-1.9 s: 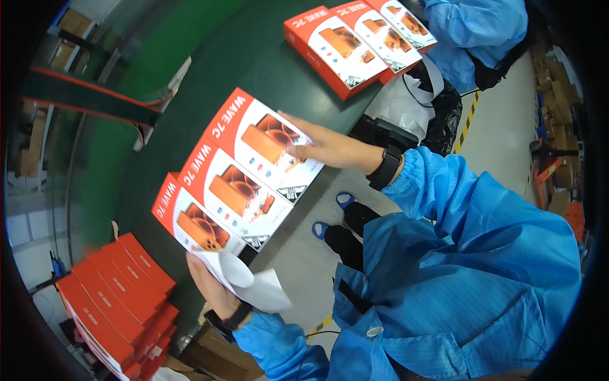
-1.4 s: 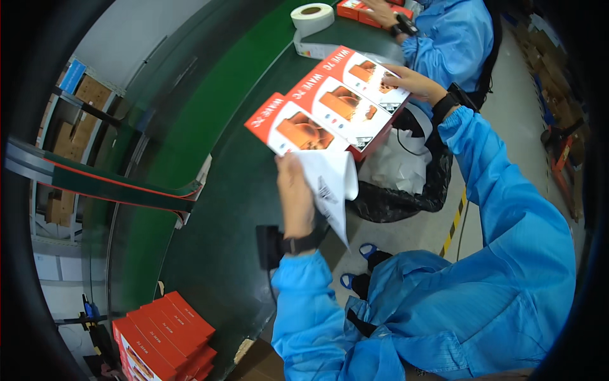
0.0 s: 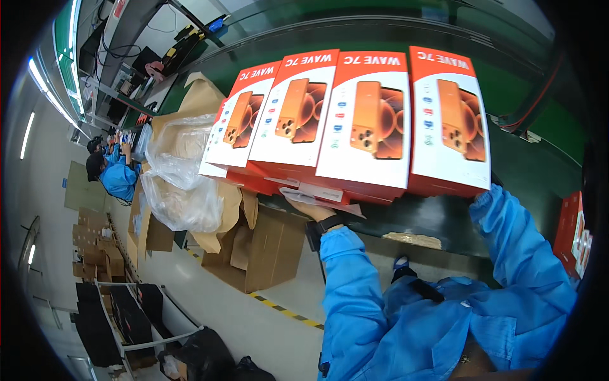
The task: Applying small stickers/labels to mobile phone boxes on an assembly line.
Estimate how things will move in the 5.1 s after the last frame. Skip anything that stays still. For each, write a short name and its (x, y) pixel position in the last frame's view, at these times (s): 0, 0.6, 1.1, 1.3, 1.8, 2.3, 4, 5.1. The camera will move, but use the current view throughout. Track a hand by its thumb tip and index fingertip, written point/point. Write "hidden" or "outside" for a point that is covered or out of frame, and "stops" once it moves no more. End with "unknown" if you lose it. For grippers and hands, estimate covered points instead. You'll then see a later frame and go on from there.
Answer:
row of three orange-and-white phone boxes: (366, 119) (382, 130) (385, 132) (411, 152) (483, 187) (477, 178) (538, 171) (538, 171)
row of three orange-and-white phone boxes: (357, 190) hidden hidden hidden hidden hidden (507, 239) hidden
row of three orange-and-white phone boxes: (360, 199) hidden hidden hidden hidden hidden (502, 243) hidden
white sticker sheet: (322, 202) (351, 207) (350, 221) (363, 236) (404, 240) (366, 214) (350, 221) (465, 233)
left hand: (284, 192)/(286, 180) (313, 195)/(318, 186) (311, 190)/(317, 181) (330, 199)/(334, 190) (397, 200)/(402, 193) (353, 165)/(353, 159) (291, 181)/(302, 178) (453, 213)/(418, 196)
right hand: (445, 142)/(435, 134) (456, 166)/(447, 157) (465, 173)/(456, 163) (473, 181)/(465, 169) (494, 192)/(488, 176) (527, 211)/(522, 199) unknown

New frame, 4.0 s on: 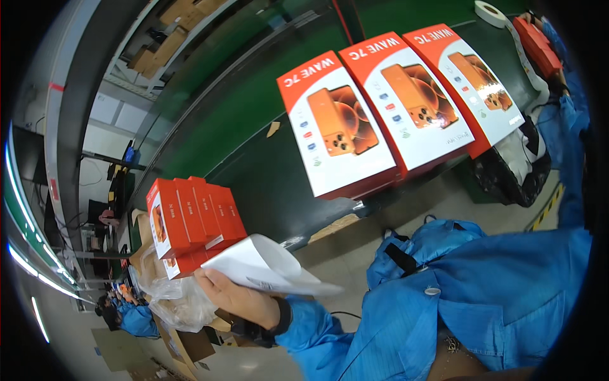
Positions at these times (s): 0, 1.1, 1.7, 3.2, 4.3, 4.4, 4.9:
white sticker sheet: (266, 267) (316, 233) (329, 242) (417, 196) stops
left hand: (201, 270)/(211, 262) (274, 235)/(262, 232) (290, 221)/(295, 221) (410, 212)/(397, 206) (405, 209)/(399, 203) (405, 209)/(398, 203) (402, 216)/(395, 209)

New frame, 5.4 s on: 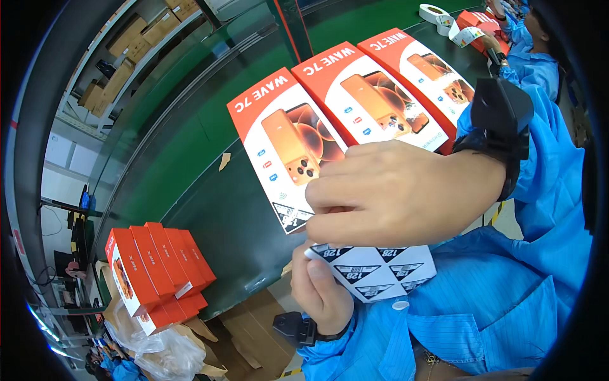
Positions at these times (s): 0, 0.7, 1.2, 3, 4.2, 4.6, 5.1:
white sticker sheet: (373, 267) (439, 210) (435, 195) (459, 192) (476, 151) (474, 156) (475, 159)
triangular 128 sticker: hidden (402, 170) (386, 180) (399, 162) stops
left hand: (312, 264)/(323, 236) (426, 217)/(430, 217) (423, 200)/(418, 208) (458, 185)/(410, 169) (468, 166)/(473, 153) (463, 170)/(469, 151) (466, 167)/(468, 149)
right hand: (349, 238)/(334, 228) (391, 170)/(388, 162) (384, 174)/(378, 165) (471, 204)/(452, 185) (457, 131)/(449, 126) stops

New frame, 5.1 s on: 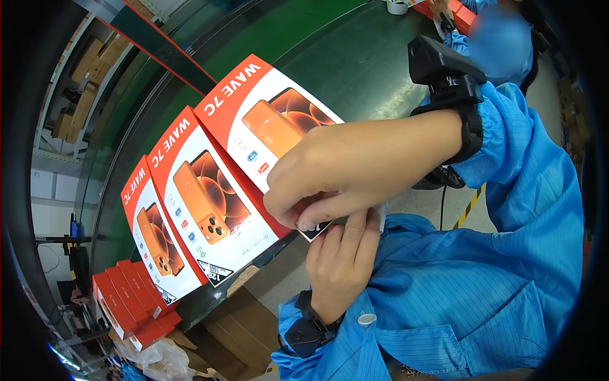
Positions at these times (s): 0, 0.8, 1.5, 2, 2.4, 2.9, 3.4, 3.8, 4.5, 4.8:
row of three orange-and-white phone boxes: (209, 195) (209, 195) (208, 197) (262, 137) (448, 96) (393, 81) (390, 85) stops
white sticker sheet: (379, 217) (250, 293) (167, 324) (232, 318) (444, 171) (401, 125) (397, 213) (318, 291) (278, 310) (263, 291)
triangular 128 sticker: (215, 273) (215, 273) (215, 273) (287, 275) hidden hidden hidden hidden hidden hidden
triangular 128 sticker: (313, 229) (305, 225) (298, 222) (394, 167) hidden hidden hidden hidden hidden hidden
left hand: (364, 227)/(366, 207) (364, 227)/(366, 210) (135, 319)/(126, 285) (155, 294)/(180, 284) (413, 145)/(409, 135) (374, 118)/(364, 113) (353, 211)/(347, 215) (283, 280)/(284, 280) (238, 287)/(250, 287) (246, 290)/(246, 287)
right hand: (302, 232)/(299, 218) (328, 234)/(295, 221) (307, 141)/(295, 87) (417, 51)/outside (488, 82)/(473, 60) (409, 62)/(401, 43) (393, 192)/(376, 173) (291, 281)/(278, 270) (250, 289)/(241, 286) (168, 290)/(169, 280)

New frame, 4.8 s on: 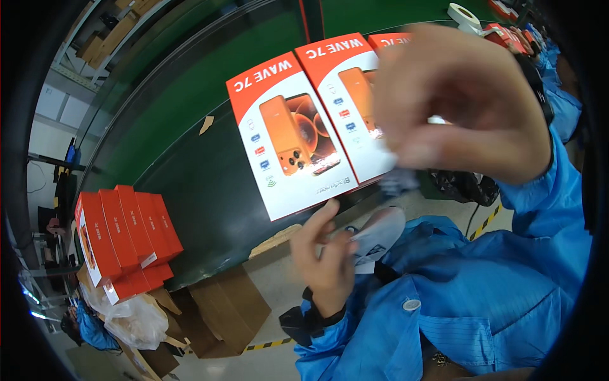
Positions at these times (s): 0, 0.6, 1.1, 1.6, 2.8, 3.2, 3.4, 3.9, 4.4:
white sticker sheet: (376, 238) (387, 223) (389, 225) (328, 260) (419, 257) (410, 253) (390, 248) (415, 199) (415, 199)
triangular 128 sticker: (398, 181) (284, 206) (279, 206) stops
triangular 128 sticker: hidden hidden hidden hidden hidden hidden (469, 170) (366, 166) (366, 170)
left hand: (357, 233)/(343, 233) (377, 213)/(362, 216) (373, 215)/(361, 217) (293, 255)/(302, 250) (358, 231)/(350, 241) (355, 223)/(348, 233) (341, 229)/(337, 238) (418, 201)/(410, 199) (416, 209)/(409, 199)
right hand: (409, 158)/(415, 140) (275, 198)/(276, 192) (281, 212)/(265, 189) (358, 274)/(315, 227) (434, 234)/(433, 230) (416, 217)/(421, 212) (445, 183)/(442, 167) (365, 153)/(359, 150) (362, 157)/(356, 154)

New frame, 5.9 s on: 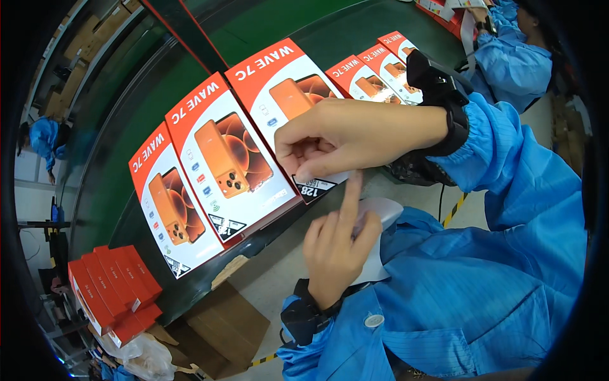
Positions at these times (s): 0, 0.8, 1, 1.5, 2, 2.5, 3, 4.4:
row of three orange-and-white phone boxes: (228, 154) (228, 154) (228, 154) (228, 154) (392, 61) (402, 61) stops
white sticker sheet: (376, 233) (371, 235) (371, 234) (218, 314) (357, 234) (411, 131) (382, 186) (286, 275)
triangular 128 sticker: (314, 189) (314, 195) (308, 191) (304, 189) (460, 103) (441, 80) hidden hidden
left hand: (368, 222)/(363, 218) (359, 213)/(354, 209) (360, 210)/(353, 208) (137, 275)/(134, 258) (306, 170)/(305, 155) (374, 91)/(374, 97) (344, 176)/(314, 164) (271, 266)/(263, 263)
right hand: (305, 181)/(302, 174) (308, 182)/(305, 178) (312, 199)/(296, 181) (333, 94)/(321, 41) (467, 64)/(444, 44) (435, 59)/(427, 44) (400, 190)/(367, 140) (185, 251)/(188, 243)

